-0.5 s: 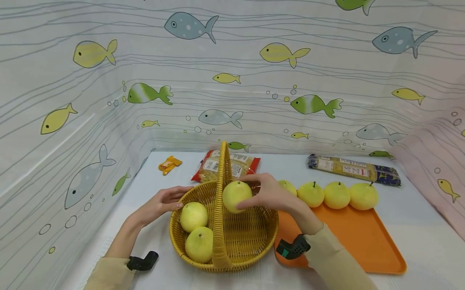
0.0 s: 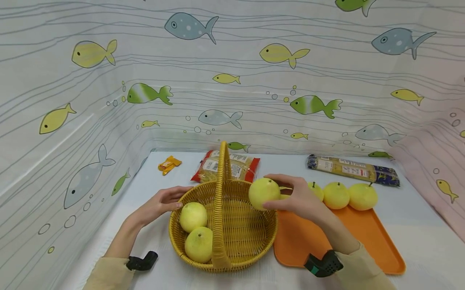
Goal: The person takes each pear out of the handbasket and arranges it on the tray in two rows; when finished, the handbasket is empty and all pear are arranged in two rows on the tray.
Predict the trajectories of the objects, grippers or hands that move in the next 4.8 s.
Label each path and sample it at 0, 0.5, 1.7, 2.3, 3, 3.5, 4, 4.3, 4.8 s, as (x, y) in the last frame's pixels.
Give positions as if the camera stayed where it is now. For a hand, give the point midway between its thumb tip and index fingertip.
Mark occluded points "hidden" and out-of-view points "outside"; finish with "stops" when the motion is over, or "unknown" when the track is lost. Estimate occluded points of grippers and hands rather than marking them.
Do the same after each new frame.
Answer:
yellow-green pear: (264, 194) (286, 196) (299, 204) (295, 211) (292, 220) stops
right hand: (260, 191) (284, 193) (296, 200) (291, 210) (286, 219) stops

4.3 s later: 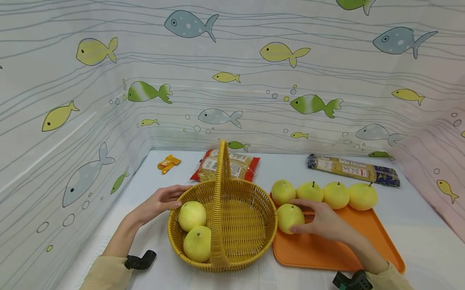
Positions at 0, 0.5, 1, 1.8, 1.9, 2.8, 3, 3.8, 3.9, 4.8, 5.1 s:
right hand: (286, 217) (286, 217) (286, 217) (291, 203) (292, 201) (254, 202) (244, 203) (202, 213) (200, 216) (195, 227) (194, 233)

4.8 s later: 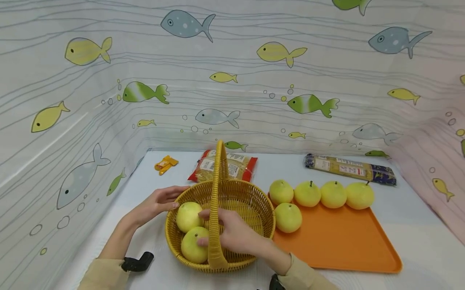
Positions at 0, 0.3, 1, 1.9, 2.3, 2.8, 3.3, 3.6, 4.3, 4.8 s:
yellow-green pear: (196, 245) (196, 245) (197, 246) (199, 246) (201, 246) (201, 247) (204, 245) (209, 235) (219, 222) (227, 210)
right hand: (193, 228) (191, 234) (191, 241) (192, 244) (192, 246) (192, 246) (194, 245) (202, 237) (213, 222) (219, 210)

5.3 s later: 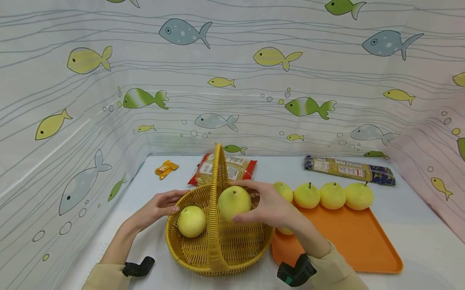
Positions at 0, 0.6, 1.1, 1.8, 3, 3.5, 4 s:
yellow-green pear: (235, 204) (247, 194) (257, 186) (275, 178) (320, 193) (324, 197) (322, 209)
right hand: (227, 202) (240, 192) (252, 184) (270, 175) (317, 187) (319, 193) (318, 207)

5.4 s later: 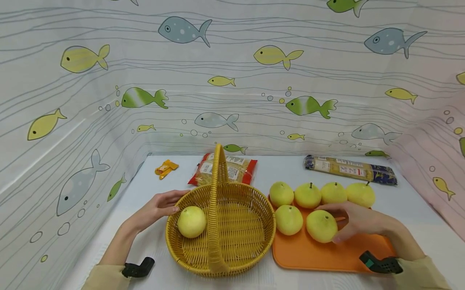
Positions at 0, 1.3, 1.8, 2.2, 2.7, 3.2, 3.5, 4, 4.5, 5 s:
right hand: (321, 225) (319, 219) (323, 218) (323, 214) (324, 206) (319, 202) (311, 203) (298, 206) (269, 202) (231, 208)

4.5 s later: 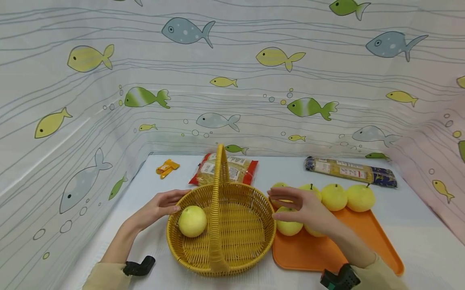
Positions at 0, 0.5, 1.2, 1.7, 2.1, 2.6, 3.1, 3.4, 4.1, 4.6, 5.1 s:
yellow-green pear: (193, 221) (193, 221) (193, 221) (193, 221) (192, 222) (191, 227) (190, 230) (191, 239) (193, 240) (194, 238) (196, 233)
right hand: (270, 202) (232, 208) (192, 210) (190, 212) (189, 215) (188, 219) (186, 228) (183, 237) (183, 240) (185, 238) (188, 232)

